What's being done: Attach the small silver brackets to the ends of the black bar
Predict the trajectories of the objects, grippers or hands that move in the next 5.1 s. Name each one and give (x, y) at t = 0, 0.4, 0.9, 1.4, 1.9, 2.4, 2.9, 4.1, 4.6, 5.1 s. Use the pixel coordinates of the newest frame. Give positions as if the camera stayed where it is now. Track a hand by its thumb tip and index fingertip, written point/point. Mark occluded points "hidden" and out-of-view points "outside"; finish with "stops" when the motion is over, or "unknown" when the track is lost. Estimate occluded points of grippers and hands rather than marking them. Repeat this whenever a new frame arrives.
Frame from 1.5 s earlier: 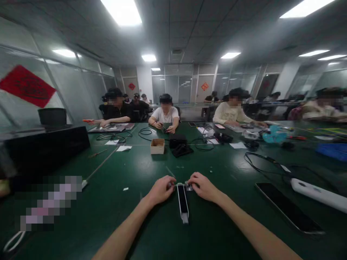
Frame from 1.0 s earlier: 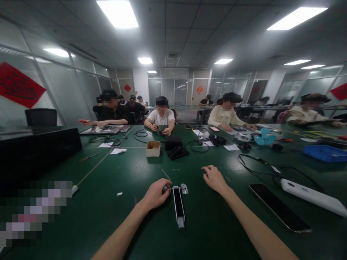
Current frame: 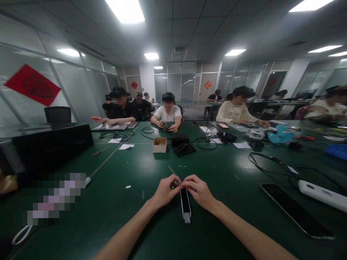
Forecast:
left hand: (182, 186)/(181, 185) (173, 185)/(174, 183) (175, 186)/(175, 186) stops
right hand: (186, 185)/(181, 186) (190, 181)/(188, 180) (190, 184)/(190, 185) stops

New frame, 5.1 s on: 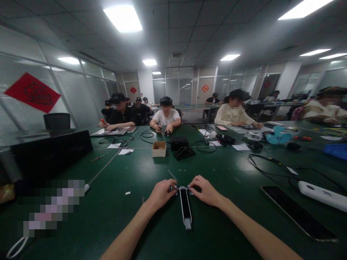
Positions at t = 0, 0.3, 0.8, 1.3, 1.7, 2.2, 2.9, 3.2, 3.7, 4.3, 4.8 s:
black bar with white frame: (185, 207) (185, 207) (185, 207) (185, 207) (185, 207) (185, 207) (185, 207) (189, 204) (238, 171) (246, 165) (239, 163)
small silver bracket: (174, 189) (174, 188) (174, 189) (174, 189) (175, 189) (175, 189) (175, 190) (175, 191) (227, 164) (236, 161) (234, 162)
left hand: (175, 192)/(178, 185) (176, 192)/(178, 185) (176, 191)/(178, 183) (170, 190)/(177, 180) (170, 189)/(177, 181) (170, 188)/(177, 181) (168, 188)/(175, 182) (166, 186)/(172, 180) (169, 187)/(174, 183) stops
right hand: (191, 189)/(190, 189) (192, 189)/(191, 190) (192, 189)/(190, 190) (191, 189)/(190, 189) (192, 189)/(190, 190) (192, 189)/(190, 189) (178, 194)/(183, 191) (184, 199)/(185, 193) (233, 167)/(236, 167) (243, 162)/(245, 161) (236, 160)/(236, 161)

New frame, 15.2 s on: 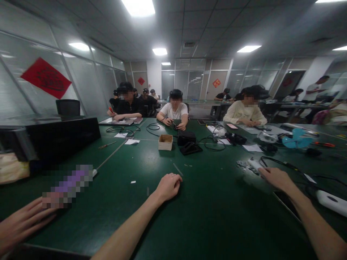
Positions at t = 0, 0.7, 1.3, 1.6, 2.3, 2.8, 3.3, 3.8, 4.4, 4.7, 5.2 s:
left hand: (177, 182)/(181, 183) (181, 181)/(181, 182) stops

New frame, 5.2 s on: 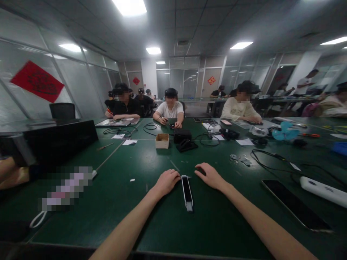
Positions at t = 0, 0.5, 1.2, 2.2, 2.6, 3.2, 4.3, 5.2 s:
small silver bracket: (244, 160) hidden hidden (201, 177) (200, 176) (200, 176) (200, 176) hidden
small silver bracket: (248, 163) hidden hidden (206, 180) (207, 182) (207, 182) (207, 182) hidden
right hand: (198, 174)/(197, 171) (240, 158)/(247, 160) (232, 157)/(236, 154) (199, 178)/(197, 172) (214, 161)/(213, 160) (232, 165)/(232, 166) unknown

